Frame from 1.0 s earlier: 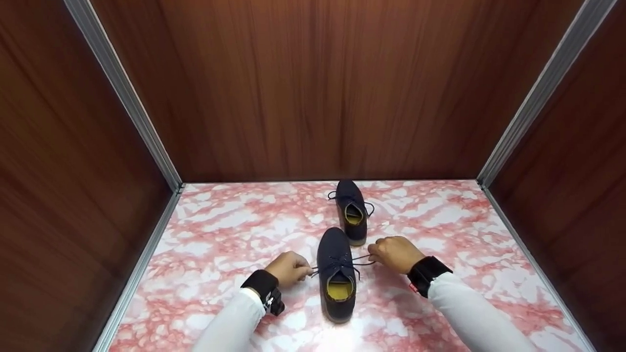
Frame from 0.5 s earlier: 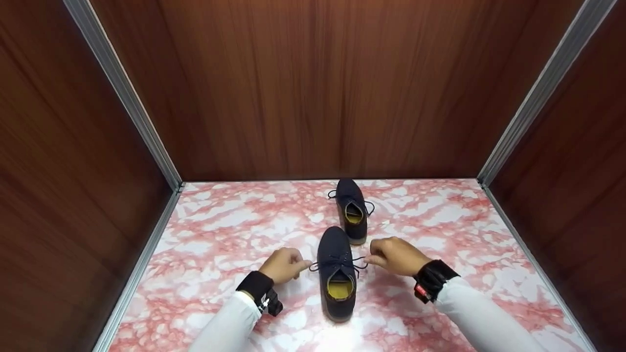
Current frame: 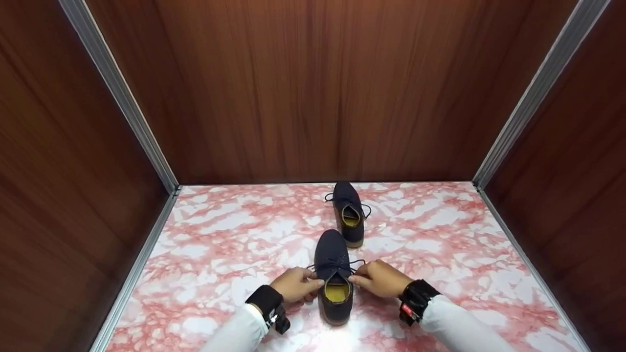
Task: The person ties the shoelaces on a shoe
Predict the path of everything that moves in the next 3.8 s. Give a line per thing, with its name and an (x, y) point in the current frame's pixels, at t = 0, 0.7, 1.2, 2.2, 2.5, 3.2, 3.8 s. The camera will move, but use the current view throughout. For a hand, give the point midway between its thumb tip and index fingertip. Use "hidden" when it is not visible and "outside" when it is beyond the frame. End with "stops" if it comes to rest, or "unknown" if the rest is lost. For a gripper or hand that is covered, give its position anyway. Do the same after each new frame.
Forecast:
navy lace-up shoe with yellow insole: (334, 276) (329, 273) (317, 250) (307, 216) stops
left hand: (328, 280) (327, 278) (319, 259) (305, 225) (305, 225) (305, 223) (301, 220)
right hand: (360, 280) (343, 280) (330, 257) (322, 223) stops

